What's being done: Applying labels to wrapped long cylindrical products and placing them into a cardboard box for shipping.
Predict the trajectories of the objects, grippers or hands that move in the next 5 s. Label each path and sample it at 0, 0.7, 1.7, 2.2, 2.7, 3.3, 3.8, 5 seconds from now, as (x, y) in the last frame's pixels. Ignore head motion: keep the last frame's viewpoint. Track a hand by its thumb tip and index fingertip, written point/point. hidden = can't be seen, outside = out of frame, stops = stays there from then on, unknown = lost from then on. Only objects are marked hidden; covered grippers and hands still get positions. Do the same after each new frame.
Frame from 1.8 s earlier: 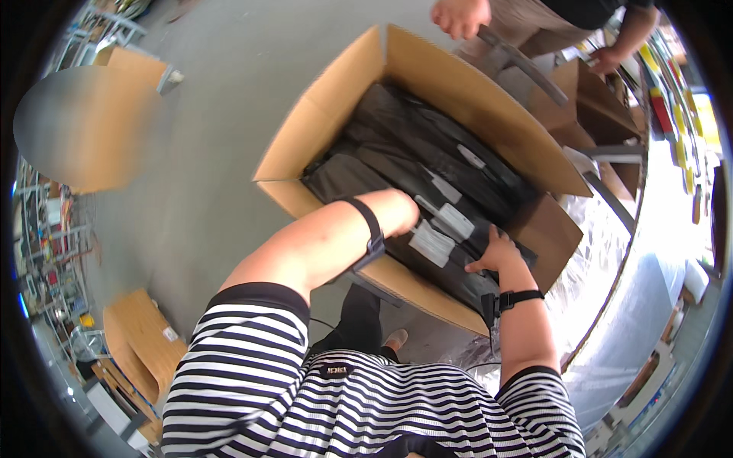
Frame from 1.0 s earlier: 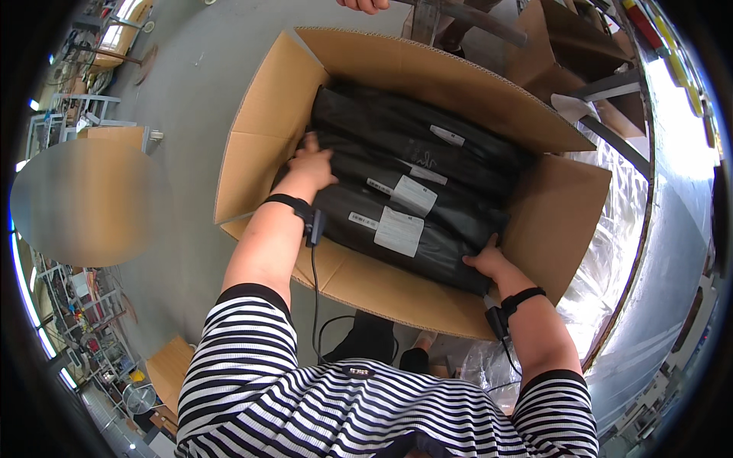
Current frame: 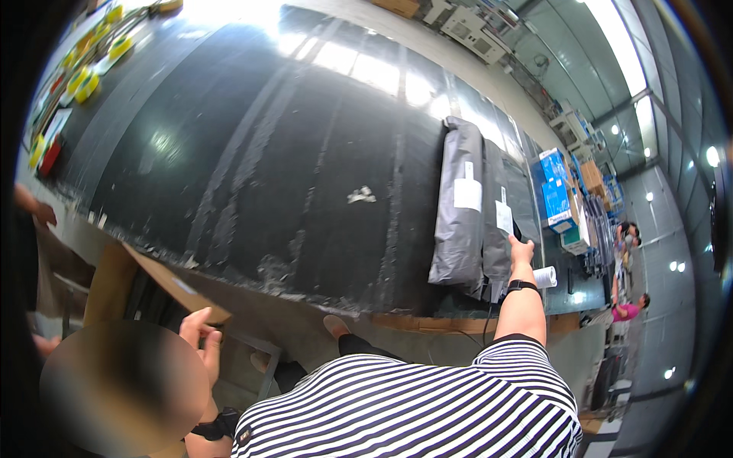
long black wrapped package with white label: (462, 203) (427, 200) (222, 309) (68, 256) stops
long black wrapped package with white label: (500, 219) (458, 205) (192, 208) (57, 240) stops
left hand: (217, 334)/(208, 313) (445, 224)/(438, 212) (306, 421)/(245, 418) (226, 369)/(217, 368) (285, 433)/(262, 427) (362, 445)/(337, 447) (417, 434)/(399, 437) outside
right hand: (508, 235)/(528, 241) (460, 220)/(457, 208) (201, 362)/(136, 323) (234, 364)/(201, 350) (280, 266)/(252, 212) (344, 190)/(313, 133) (332, 196)/(312, 137) (377, 256)/(381, 166)

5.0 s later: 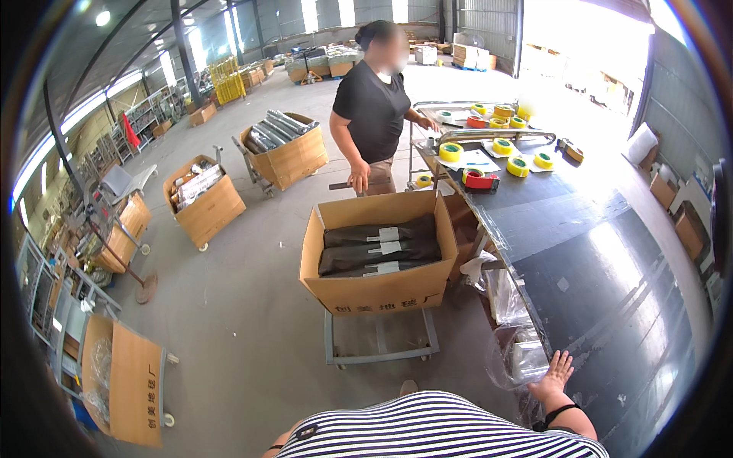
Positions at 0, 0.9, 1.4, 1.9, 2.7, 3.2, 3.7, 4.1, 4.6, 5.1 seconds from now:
left hand: (308, 430)/(302, 421) (330, 330)/(325, 324) (351, 313)/(347, 309) unknown
right hand: (529, 387)/(562, 354) (508, 329)/(533, 300) (508, 322)/(527, 299) (499, 260)/(499, 248) (499, 262)/(498, 253) stops

